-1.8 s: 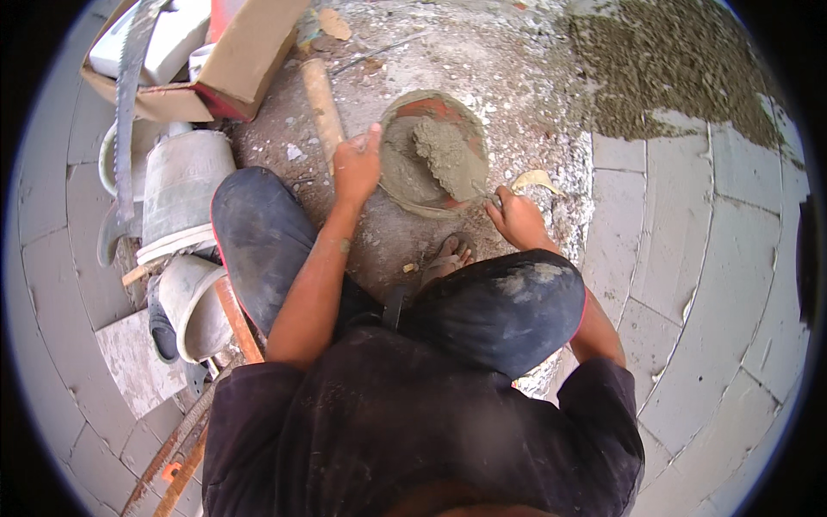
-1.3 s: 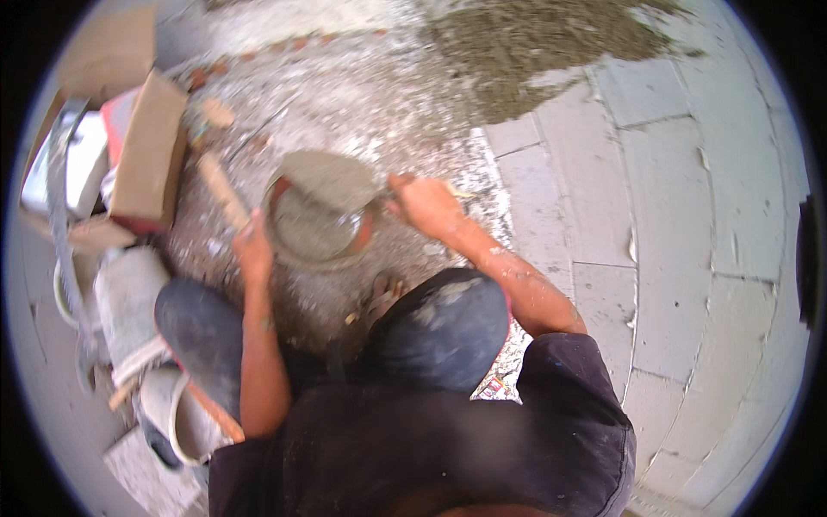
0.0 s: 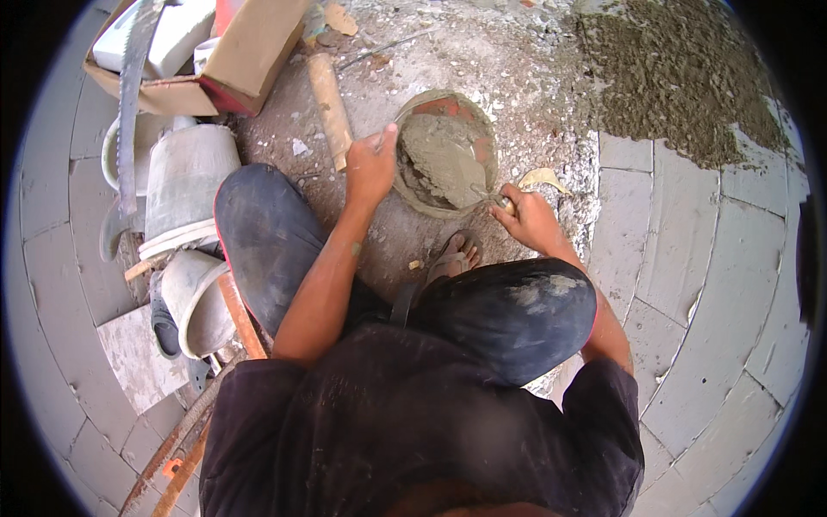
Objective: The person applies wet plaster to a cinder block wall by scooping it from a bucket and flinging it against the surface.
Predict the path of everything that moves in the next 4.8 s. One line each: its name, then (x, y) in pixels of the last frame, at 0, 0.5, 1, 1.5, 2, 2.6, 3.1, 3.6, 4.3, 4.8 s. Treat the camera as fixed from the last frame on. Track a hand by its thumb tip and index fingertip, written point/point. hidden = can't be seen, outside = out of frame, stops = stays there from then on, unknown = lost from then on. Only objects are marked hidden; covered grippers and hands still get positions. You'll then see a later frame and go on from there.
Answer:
orange plaster bucket: (443, 153) (433, 154) (437, 159) (460, 155) (465, 162) (424, 157) (428, 152) (390, 175) hidden hidden
wooden-handled steel trowel: (456, 171) (477, 128) hidden (526, 144) (459, 180) (476, 155) (496, 133) (781, 266) hidden hidden
left hand: (391, 125)/(390, 141) (375, 123)/(373, 143) (376, 132)/(374, 141) (416, 127)/(411, 138) (426, 134)/(415, 143) (376, 143)/(367, 151) (393, 179)/(385, 188) (252, 239)/(253, 240) unknown
right hand: (490, 209)/(501, 198) (518, 176)/(535, 167) (792, 311)/(784, 318) (570, 189)/(570, 178) (494, 201)/(500, 195) (504, 196)/(517, 193) (527, 177)/(539, 167) (797, 297)/(782, 299) unknown

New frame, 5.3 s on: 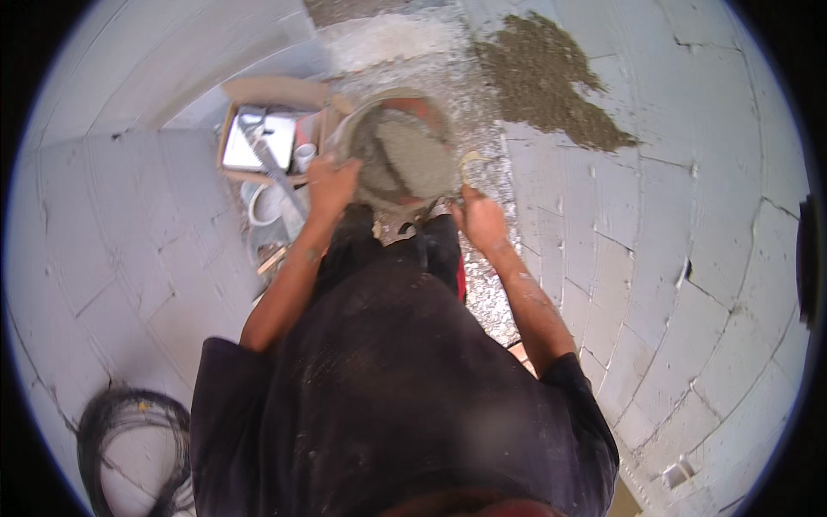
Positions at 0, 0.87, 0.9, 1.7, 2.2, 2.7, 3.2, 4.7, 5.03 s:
orange plaster bucket: (401, 151) (399, 159) (409, 159) (411, 143) (371, 136) (379, 151) (439, 144) (336, 144) (389, 127)
wooden-handled steel trowel: (421, 164) (565, 150) (545, 153) (416, 164) (393, 151) (675, 115) (472, 131) (650, 57) (477, 107)
left hand: (348, 165)/(344, 161) (363, 175)/(361, 171) (372, 169)/(369, 166) (367, 150)/(366, 148) (324, 153)/(321, 154) (341, 172)/(340, 168) (393, 136)/(389, 132) (299, 173)/(299, 174) (346, 142)/(341, 137)
right hand: (452, 206)/(462, 196) (584, 195)/(588, 193) (568, 198)/(573, 192) (449, 196)/(455, 186) (438, 187)/(446, 171) (667, 139)/(667, 149) (511, 182)/(516, 174) (653, 79)/(646, 83) (521, 142)/(527, 133)

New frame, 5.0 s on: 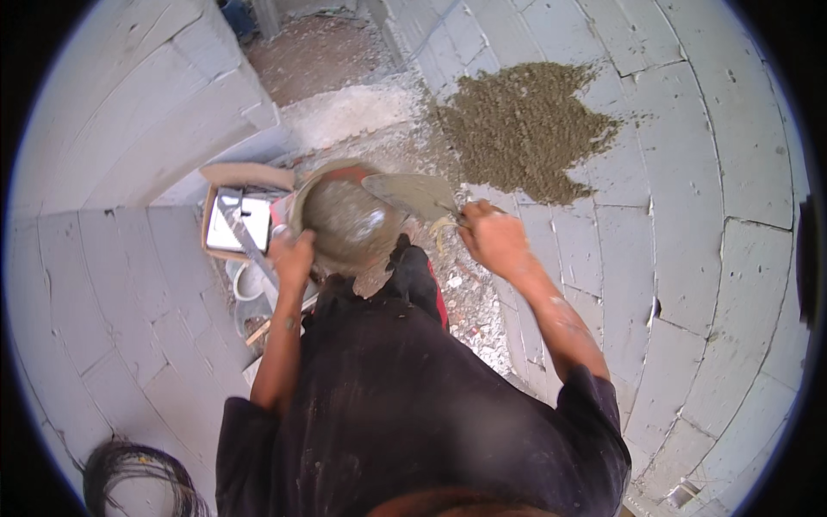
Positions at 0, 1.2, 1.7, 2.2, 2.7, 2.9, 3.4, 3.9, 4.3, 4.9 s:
orange plaster bucket: (346, 217) (338, 226) (318, 229) (354, 249) (359, 266) (343, 280) (313, 299) (284, 290) (316, 293) (412, 285)
wooden-handled steel trowel: (420, 196) (372, 230) (415, 209) (535, 169) (409, 222) (367, 285) (348, 267) (347, 317) (635, 161) (454, 282)
left hand: (308, 235)/(304, 229) (295, 238)/(294, 232) (283, 255)/(281, 258) (316, 254)/(306, 218) (322, 257)/(318, 211) (310, 269)/(304, 228) (279, 297)/(266, 262) (255, 313)/(244, 295) (284, 311)/(275, 290) (378, 268)/(382, 226)
right hand: (464, 225)/(470, 214) (407, 266)/(420, 253) (503, 220)/(493, 206) (573, 219)/(576, 211) (461, 261)/(462, 250) (404, 302)/(408, 293) (390, 298)/(403, 290) (417, 326)/(410, 300) (628, 225)/(625, 229) (462, 331)/(469, 324)

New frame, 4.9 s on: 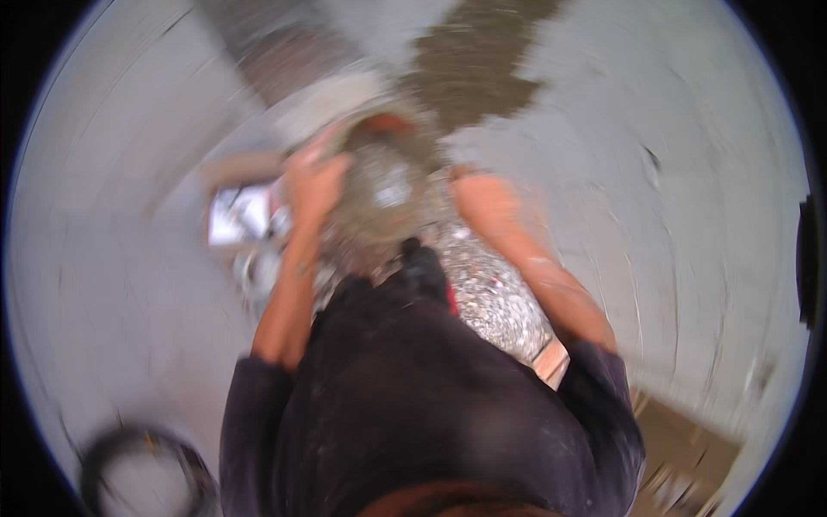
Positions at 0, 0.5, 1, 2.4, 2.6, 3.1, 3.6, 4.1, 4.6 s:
orange plaster bucket: (380, 174) (364, 224) (363, 213) (275, 303) (310, 274) (338, 244) (306, 254) (313, 266) (271, 285)
wooden-handled steel trowel: (421, 168) (377, 244) (383, 234) (544, 91) (393, 224) (375, 244) (336, 276) (340, 252) (320, 305)
left hand: (342, 164)/(337, 135) (329, 188)/(327, 196) (311, 197)/(313, 193) (244, 322)/(238, 314) (277, 284)/(265, 261) (305, 232)/(309, 189) (268, 254)/(268, 220) (276, 266)/(265, 233) (242, 310)/(235, 297)
right hand: (451, 213)/(455, 206) (399, 278)/(405, 270) (405, 274)/(417, 266) (546, 122)/(547, 118) (451, 232)/(454, 214) (428, 266)/(430, 251) (368, 303)/(375, 290) (379, 279)/(392, 268) (393, 298)/(398, 292)

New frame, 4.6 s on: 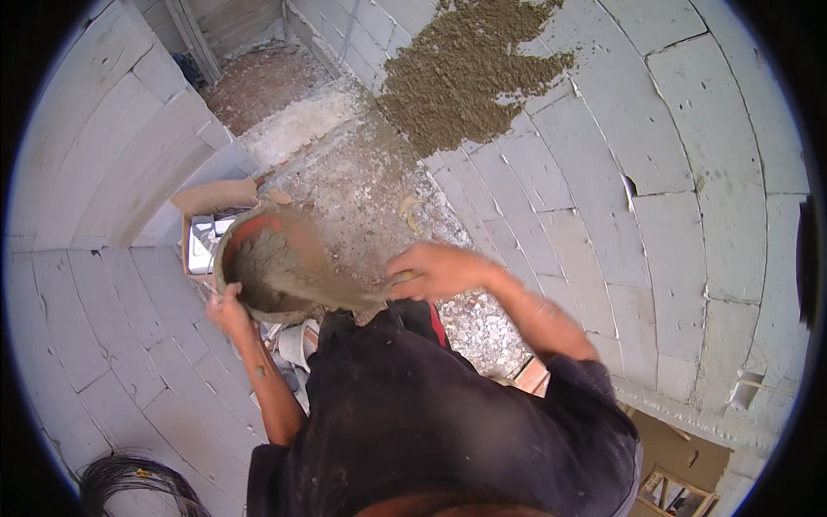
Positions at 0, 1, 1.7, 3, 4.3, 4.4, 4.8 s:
orange plaster bucket: (270, 265) (340, 271) (332, 287) (267, 267) (458, 313) (467, 318) (489, 334)
wooden-handled steel trowel: (326, 288) (360, 216) (343, 290) (334, 274) (445, 311) (455, 314) (463, 325)
left hand: (238, 289)/(231, 275) (302, 226)/(308, 186) (307, 241)/(316, 199) (225, 290)/(209, 270) (394, 280)/(388, 273) (406, 283)/(402, 273) (448, 288)/(447, 281)
right hand: (402, 285)/(405, 280) (413, 268)/(406, 251) (367, 325)/(376, 318) (434, 256)/(423, 242) (451, 356)/(456, 348) (455, 363)/(458, 355) (454, 357)/(438, 359)

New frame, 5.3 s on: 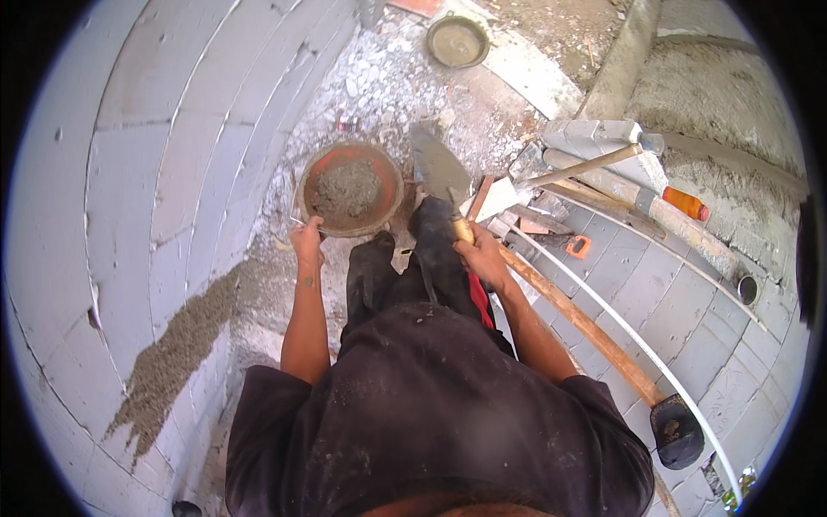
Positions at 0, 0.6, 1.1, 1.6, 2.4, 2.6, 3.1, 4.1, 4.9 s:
orange plaster bucket: (350, 189) (509, 75) (562, 86) (540, 73) (540, 73) (540, 73) (540, 73) hidden hidden
wooden-handled steel trowel: (442, 174) (551, 129) (559, 157) (549, 150) (553, 129) (542, 97) (578, 100) (299, 168) (298, 240)
gray-green plaster bucket: (456, 43) (456, 43) (456, 43) (456, 43) (463, 77) (439, 65) (366, 171) (322, 240) (316, 233)
left hand: (320, 217)/(318, 216) (467, 95)/(459, 100) (536, 101)/(525, 103) (479, 96)/(475, 102) (442, 80)/(445, 83) (427, 68)/(429, 75) (374, 160)/(376, 170) (318, 238)/(327, 232) (324, 259)/(322, 250)
right hand: (454, 238)/(455, 233) (527, 156)/(526, 166) (518, 138)/(518, 146) (519, 130)/(518, 136) (528, 131)/(528, 138) (539, 127)/(541, 135) (580, 129)/(584, 137) (317, 151)/(311, 143) (291, 227)/(286, 223)

